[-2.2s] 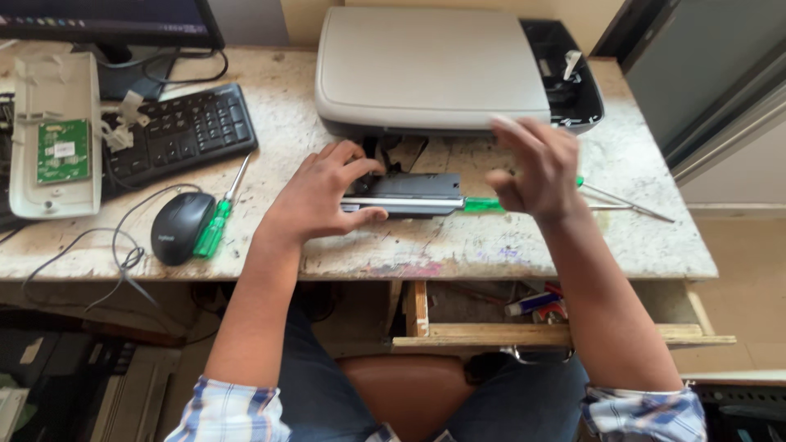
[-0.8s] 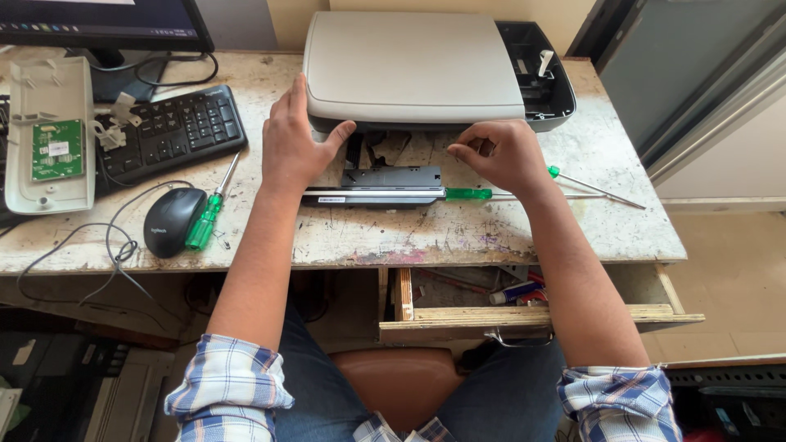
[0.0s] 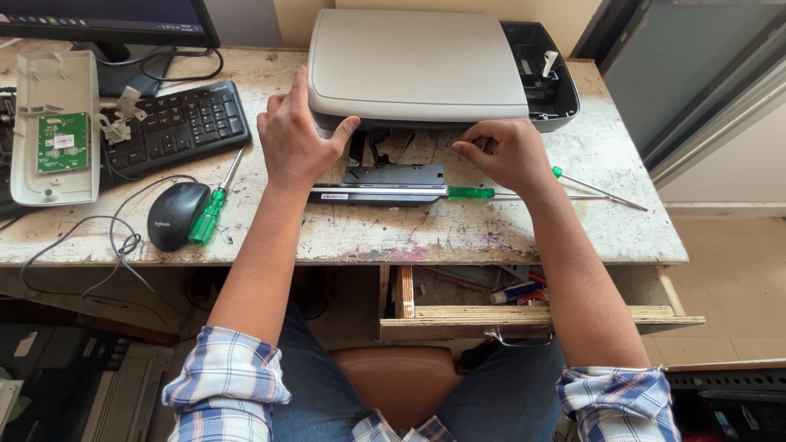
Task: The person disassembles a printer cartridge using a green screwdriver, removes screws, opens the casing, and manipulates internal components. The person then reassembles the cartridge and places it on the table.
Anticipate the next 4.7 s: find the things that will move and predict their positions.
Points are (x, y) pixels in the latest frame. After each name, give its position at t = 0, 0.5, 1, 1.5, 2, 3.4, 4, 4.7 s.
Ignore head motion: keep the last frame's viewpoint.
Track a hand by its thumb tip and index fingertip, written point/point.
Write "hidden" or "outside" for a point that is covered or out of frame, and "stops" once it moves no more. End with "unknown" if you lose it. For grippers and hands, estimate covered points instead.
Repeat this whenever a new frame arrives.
left hand: (359, 122)/(300, 72) (358, 120)/(303, 68) (358, 119)/(304, 69) (359, 113)/(300, 71) (360, 112)/(299, 69) (328, 91)/(305, 78) stops
right hand: (454, 148)/(464, 142) (455, 147)/(464, 143) (454, 149)/(464, 144) (454, 149)/(463, 144) (454, 151)/(462, 145) (454, 150)/(462, 145) (452, 151)/(460, 144) (485, 110)/(490, 119)

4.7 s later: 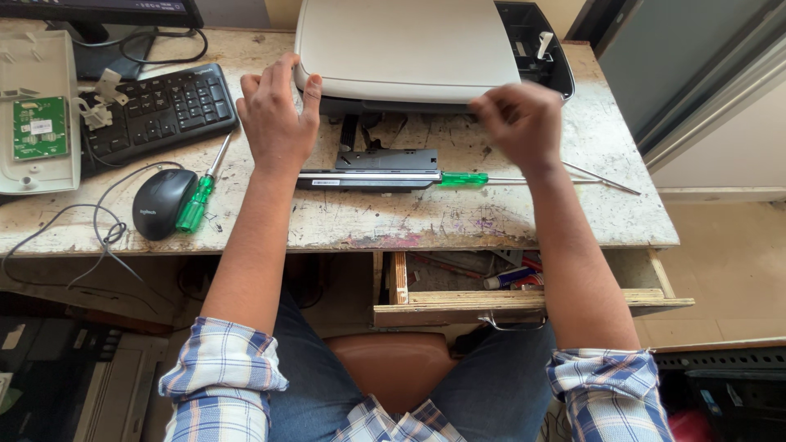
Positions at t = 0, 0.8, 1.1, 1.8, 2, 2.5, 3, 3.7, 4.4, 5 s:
right hand: (479, 94)/(484, 104) (546, 72)/(556, 56) (548, 70)/(551, 58) (492, 96)/(510, 110) (448, 144)/(467, 142) (453, 142)/(457, 143) (449, 149)/(454, 148) stops

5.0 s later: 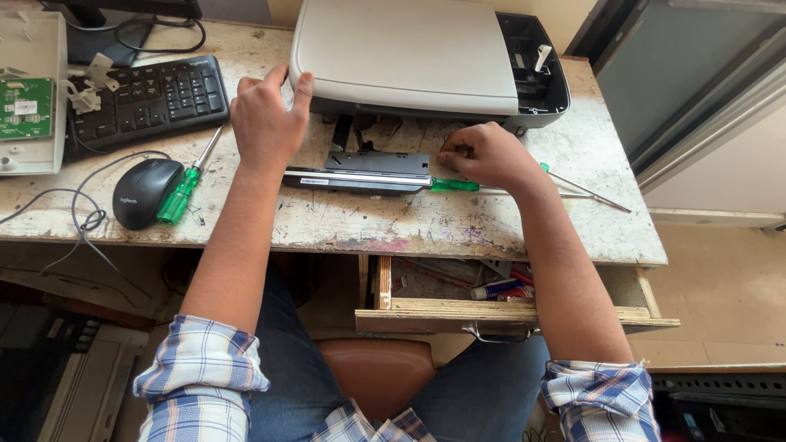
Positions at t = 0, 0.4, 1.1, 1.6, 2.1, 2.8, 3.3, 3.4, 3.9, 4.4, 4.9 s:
left hand: (312, 75)/(289, 73) (320, 98)/(297, 77) (320, 95)/(296, 71) (321, 92)/(296, 71) (326, 85)/(290, 68) (321, 87)/(295, 75) (303, 70)/(294, 85) (303, 70)/(295, 85) (299, 68)/(290, 71) stops

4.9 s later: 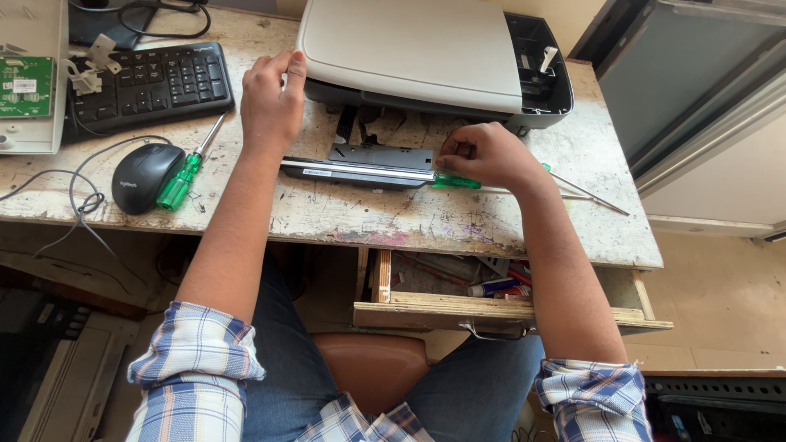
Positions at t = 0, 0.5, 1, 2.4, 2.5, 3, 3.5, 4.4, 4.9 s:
long green-handled screwdriver: (490, 187) (490, 187) (490, 187) (490, 187) (490, 187) (490, 187) (490, 187) (492, 189) (485, 134)
left hand: (301, 53)/(295, 57) (311, 62)/(292, 56) (293, 71)/(296, 53) (294, 73)/(292, 58) (293, 74)/(291, 58) (293, 74)/(289, 58) (302, 68)/(295, 50) (372, 203)/(377, 136) (375, 204)/(384, 134)
right hand: (443, 164)/(448, 156) (441, 165)/(448, 156) (441, 166)/(448, 157) (440, 166)/(446, 158) (440, 167)/(447, 158) (439, 167)/(447, 157) (439, 169)/(449, 160) (444, 192)/(453, 177) (448, 134)/(457, 124)

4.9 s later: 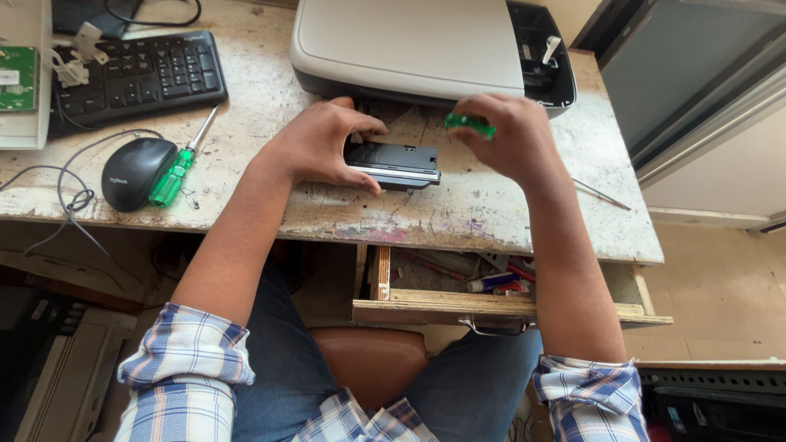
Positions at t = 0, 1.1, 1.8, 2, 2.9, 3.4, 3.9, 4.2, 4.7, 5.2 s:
long green-handled screwdriver: (486, 130) (471, 140) (501, 165) stops
green-handled screwdriver: (580, 184) (580, 184) (580, 184) (580, 184) (580, 184) (580, 184) (580, 184) (580, 184) (528, 161) (533, 118)
black cartridge assembly with silver strip: (373, 167) (371, 185) stops
left hand: (373, 202)/(381, 129) (374, 125)/(345, 140) (373, 123)/(347, 137) (373, 124)/(349, 135) (374, 121)/(342, 141) (380, 129)/(360, 135) (395, 153)/(394, 133) (397, 145)/(390, 140) (382, 125)/(379, 127) (380, 130)/(379, 130)
right hand: (447, 129)/(457, 119) (467, 149)/(471, 130) (528, 140)/(525, 132) (537, 174)/(537, 161) (522, 183)/(523, 172) (505, 172)/(505, 165) (408, 145)/(421, 141) (401, 143)/(416, 138) (541, 166)/(536, 147) (532, 119)/(532, 99)

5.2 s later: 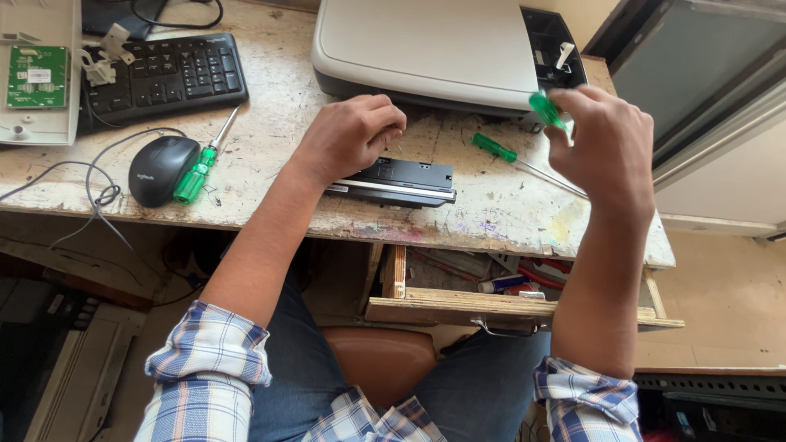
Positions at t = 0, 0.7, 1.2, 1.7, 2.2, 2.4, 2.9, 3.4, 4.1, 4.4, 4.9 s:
green-handled screwdriver: (556, 120) (483, 106) (476, 113) (494, 105) (492, 106) (483, 110) (470, 114) (480, 110) (486, 105) (493, 95) (502, 67)
small metal screw: hidden hidden (380, 145) (388, 131) (390, 132) (391, 134) (394, 134) (396, 135) (398, 136) (403, 141) (419, 148)
left hand: (397, 129)/(397, 130) (380, 128)/(383, 126) (375, 122)/(378, 123) (386, 142)/(384, 133) (385, 139)/(382, 136) (386, 139)/(382, 137) (387, 139)/(381, 138) (388, 137)/(386, 137) (391, 139)/(388, 139) (399, 142)/(397, 143) (416, 154)/(411, 149)
right hand: (548, 121)/(549, 102) (489, 98)/(524, 79) (485, 106)/(519, 84) (507, 98)/(548, 80) (503, 101)/(549, 80) (494, 105)/(559, 75) (483, 115)/(542, 75) (493, 112)/(557, 75) (499, 105)/(576, 69) (500, 95)/(543, 50) (454, 111)/(445, 96)

